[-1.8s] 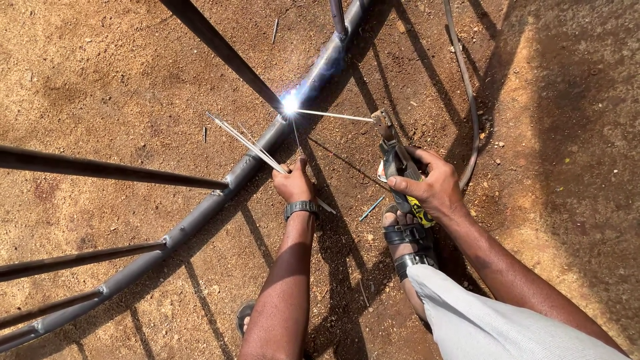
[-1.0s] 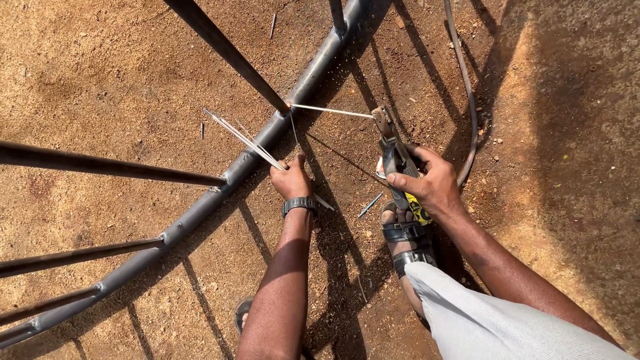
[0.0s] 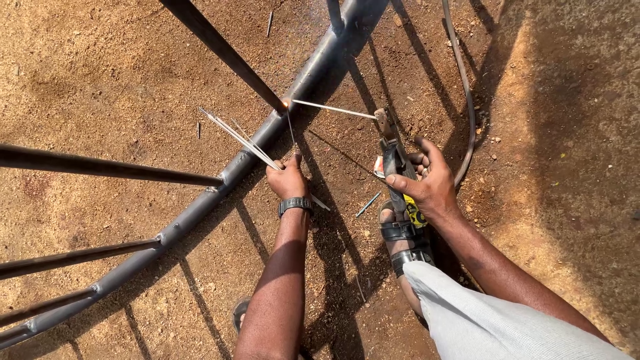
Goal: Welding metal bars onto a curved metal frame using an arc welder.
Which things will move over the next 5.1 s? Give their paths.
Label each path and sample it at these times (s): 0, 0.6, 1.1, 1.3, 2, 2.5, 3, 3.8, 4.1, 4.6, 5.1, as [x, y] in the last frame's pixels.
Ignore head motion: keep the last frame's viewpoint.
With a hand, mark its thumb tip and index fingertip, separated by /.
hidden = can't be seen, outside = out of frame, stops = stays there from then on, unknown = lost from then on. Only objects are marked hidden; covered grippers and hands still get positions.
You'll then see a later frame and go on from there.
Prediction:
black and yellow electrode holder with electrode: [395, 167] [393, 169] [398, 164] [397, 172] [388, 183] stops
bundle of white welding electrodes: [262, 155] [263, 156] [262, 155] [260, 155] [259, 155] [261, 156] [256, 153] [257, 148] [254, 148] [246, 140] [244, 138]
left hand: [293, 157]/[283, 164] [296, 157]/[285, 164] [295, 154]/[284, 163] [292, 155]/[281, 164] [292, 156]/[280, 165] [293, 156]/[280, 164] [290, 154]/[276, 162] [290, 155]/[275, 163] [284, 154]/[270, 160] [278, 154]/[263, 156] [275, 153]/[260, 154]
right hand: [391, 178]/[423, 142] [387, 180]/[419, 142] [393, 175]/[420, 141] [396, 181]/[421, 153] [383, 195]/[399, 166] [382, 195]/[401, 168] [387, 191]/[402, 163] [384, 195]/[403, 166] stops

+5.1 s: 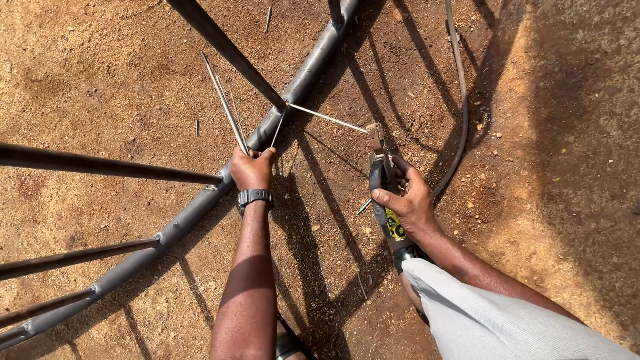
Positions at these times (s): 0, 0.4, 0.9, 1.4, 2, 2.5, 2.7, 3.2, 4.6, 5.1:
black and yellow electrode holder with electrode: [383, 180] [384, 180] [384, 182] [383, 183] [387, 180] [382, 182] [382, 181] [381, 181] [379, 182] [371, 189]
bundle of white welding electrodes: [239, 136] [239, 135] [231, 131] [230, 128] [230, 125] [230, 125] [232, 127] [233, 125] [231, 128] [226, 127]
left hand: [270, 151]/[256, 152] [271, 150]/[256, 152] [265, 147]/[247, 152] [263, 145]/[245, 150] [262, 144]/[244, 148] [264, 142]/[245, 146] [264, 143]/[245, 146] [264, 145]/[245, 145] [254, 153]/[239, 155] [247, 152]/[234, 152]
right hand: [377, 193]/[397, 163] [377, 193]/[397, 163] [377, 196]/[396, 162] [376, 197]/[397, 165] [378, 195]/[397, 160] [374, 197]/[396, 162] [373, 198]/[394, 162] [373, 197]/[394, 160] [371, 198]/[393, 161] [363, 219]/[388, 167]

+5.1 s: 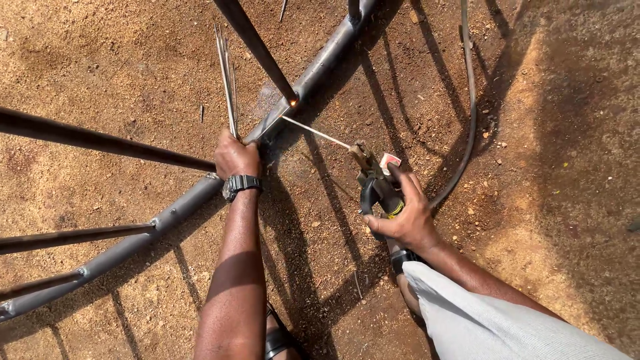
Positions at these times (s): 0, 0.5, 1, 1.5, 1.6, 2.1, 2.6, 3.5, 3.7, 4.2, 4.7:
black and yellow electrode holder with electrode: [378, 188] [381, 190] [396, 185] [398, 183] [398, 183] [396, 184] [399, 181] [402, 180] [399, 180] [387, 178] [386, 179]
bundle of white welding electrodes: [232, 117] [267, 159] [256, 141] [267, 143] [270, 144] [264, 149] [270, 158] [274, 155] [272, 156] stops
thin bare metal filler rod: [272, 124] [296, 138] [290, 132] [289, 131] [290, 131] [293, 131] [299, 140] [302, 131] stops
left hand: [252, 143]/[239, 143] [295, 163]/[284, 174] [285, 154]/[274, 164] [279, 153]/[275, 162] [280, 153]/[275, 164] [280, 151]/[280, 159] [288, 159]/[286, 162] [301, 156]/[292, 161] [299, 156]/[290, 163] stops
right hand: [369, 217]/[396, 167] [371, 225]/[395, 172] [374, 216]/[412, 170] [378, 213]/[412, 171] [378, 213]/[412, 171] [377, 213]/[409, 171] [378, 211]/[409, 171] [382, 209]/[413, 169] [380, 210]/[411, 169] [371, 205]/[401, 162] [368, 206]/[397, 160]

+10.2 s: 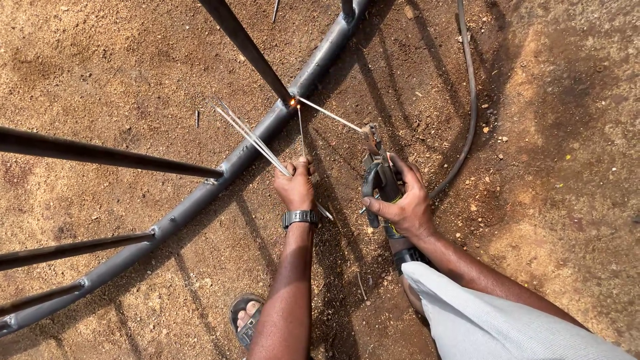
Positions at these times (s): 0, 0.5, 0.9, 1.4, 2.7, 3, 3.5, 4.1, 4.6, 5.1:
black and yellow electrode holder with electrode: [382, 174] [384, 173] [386, 174] [389, 173] [397, 179] [383, 176] [379, 174] [379, 174] [379, 174] [385, 170]
bundle of white welding electrodes: [275, 162] [276, 155] [270, 158] [283, 146] [253, 145] [271, 163] [277, 180] [286, 181] [292, 182] [295, 181]
thin bare metal filler rod: [302, 133] [300, 129] [295, 131] [305, 125] [280, 132] [294, 134] [296, 144] [299, 149] [300, 154] [299, 148]
left hand: [301, 159]/[295, 167] [304, 152]/[296, 160] [297, 155]/[291, 163] [307, 133]/[298, 141] [273, 153]/[270, 160] [301, 152]/[296, 160] [296, 169]/[294, 179] [304, 171]/[299, 177] [315, 171]/[304, 177] [324, 169]/[310, 169]
right hand: [366, 201]/[396, 158] [369, 201]/[399, 159] [373, 200]/[401, 160] [374, 198]/[402, 159] [382, 201]/[407, 163] [371, 199]/[397, 162] [363, 202]/[387, 161] [362, 203]/[385, 161] [363, 201]/[386, 160] [372, 194]/[396, 158]

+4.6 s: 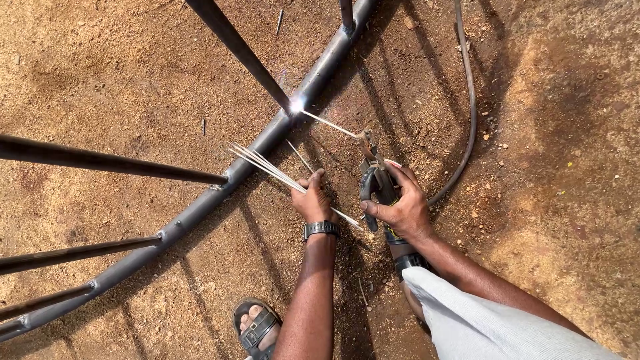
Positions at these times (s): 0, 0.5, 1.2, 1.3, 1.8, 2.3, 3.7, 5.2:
bundle of white welding electrodes: [294, 185] [296, 184] [295, 173] [296, 176] [296, 177] [278, 168] [265, 161] [262, 160]
thin bare metal filler rod: [302, 158] [301, 152] [307, 142] [306, 145] [305, 141] [295, 138] [289, 135] [287, 135]
left hand: [316, 174]/[306, 180] [325, 173]/[311, 173] [324, 166]/[315, 165] [324, 169]/[315, 168] [321, 170]/[313, 165] [298, 170]/[296, 166] [281, 162]/[278, 160] [278, 160]/[277, 159]

